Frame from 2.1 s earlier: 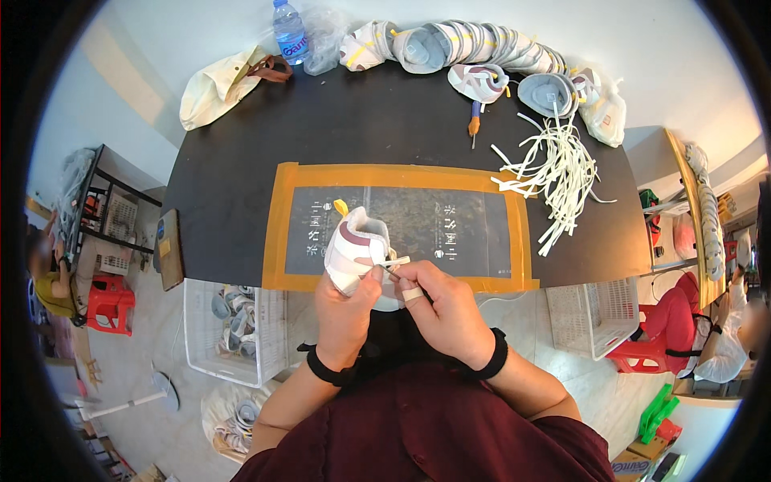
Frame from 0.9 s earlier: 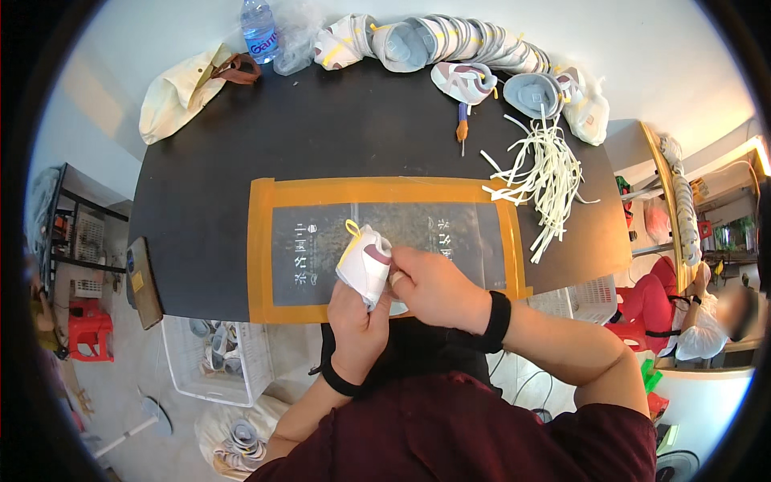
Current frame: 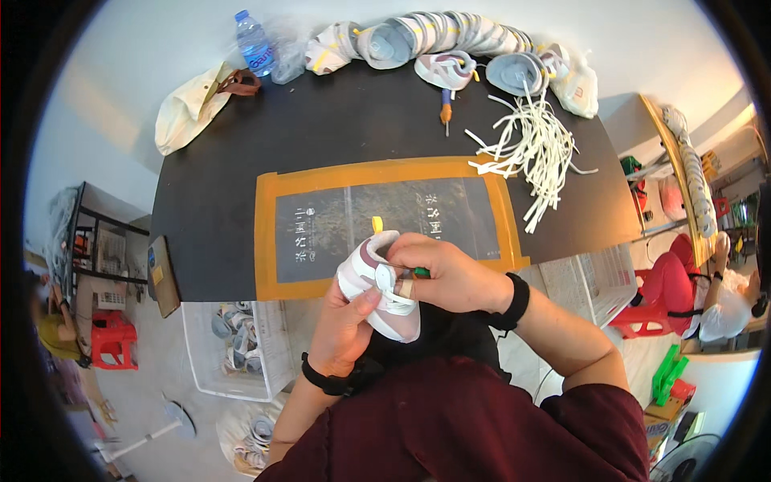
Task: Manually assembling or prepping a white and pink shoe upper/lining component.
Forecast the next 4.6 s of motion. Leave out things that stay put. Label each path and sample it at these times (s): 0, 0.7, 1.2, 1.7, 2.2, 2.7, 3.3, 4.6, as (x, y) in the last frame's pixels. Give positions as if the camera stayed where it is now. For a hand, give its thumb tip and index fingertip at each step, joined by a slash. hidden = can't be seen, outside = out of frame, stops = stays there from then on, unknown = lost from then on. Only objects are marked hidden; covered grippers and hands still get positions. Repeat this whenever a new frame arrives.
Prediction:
white and pink shoe upper: (377, 287) (360, 288) (331, 224) (366, 221) (362, 219) (395, 231) (386, 242) (377, 232)
green-handled lacing awl: (417, 272) (463, 230) (458, 261) hidden hidden hidden hidden hidden
left hand: (377, 290)/(374, 253) (334, 311)/(347, 293) (361, 281)/(358, 238) (375, 278)/(383, 254) (361, 265)/(374, 249) (371, 226)/(388, 220) (389, 221)/(391, 217) (368, 209)/(387, 207)
right hand: (402, 286)/(393, 276) (448, 236)/(437, 237) (428, 252)/(426, 236) (404, 221)/(396, 199) (416, 207)/(413, 195) (397, 264)/(390, 255) (395, 272)/(392, 261) (391, 269)/(396, 233)

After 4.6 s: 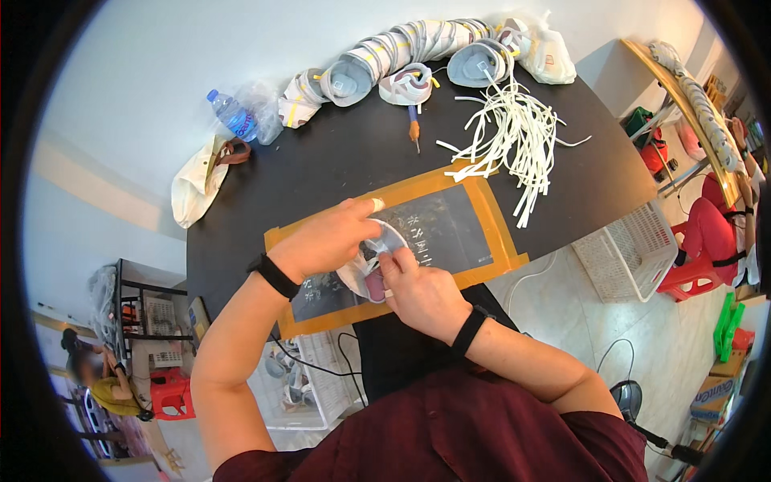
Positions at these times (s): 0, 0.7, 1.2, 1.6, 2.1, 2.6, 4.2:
white and pink shoe upper: (371, 261) (336, 261) (314, 303) (333, 311) (334, 315) (357, 317) (359, 293)
green-handled lacing awl: hidden (473, 261) (439, 302) (400, 346) (380, 329) (408, 324) (405, 310)
left hand: (358, 242)/(374, 236) (333, 255)/(341, 229) (337, 319)/(351, 271) (355, 323)/(367, 271) (372, 343)/(373, 288) (361, 324)/(362, 284) (359, 303)/(345, 279)
right hand: (392, 292)/(389, 258) (449, 262)/(442, 252) (410, 303)/(396, 295) (380, 357)/(351, 319) (370, 345)/(347, 332) (376, 330)/(378, 324) (378, 314)/(384, 309)

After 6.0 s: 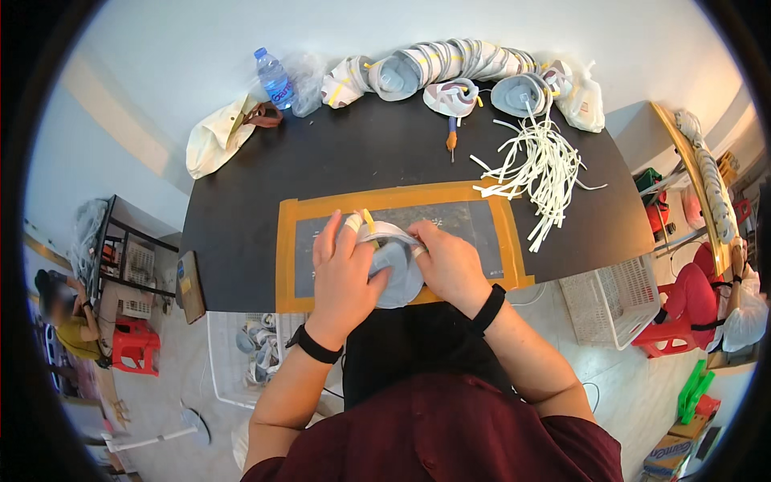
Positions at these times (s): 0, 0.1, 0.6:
left hand: (379, 270)/(372, 251) (385, 282)/(380, 270) (408, 318)/(406, 302)
right hand: (415, 248)/(414, 235) (416, 250)/(416, 237) (407, 268)/(402, 260)

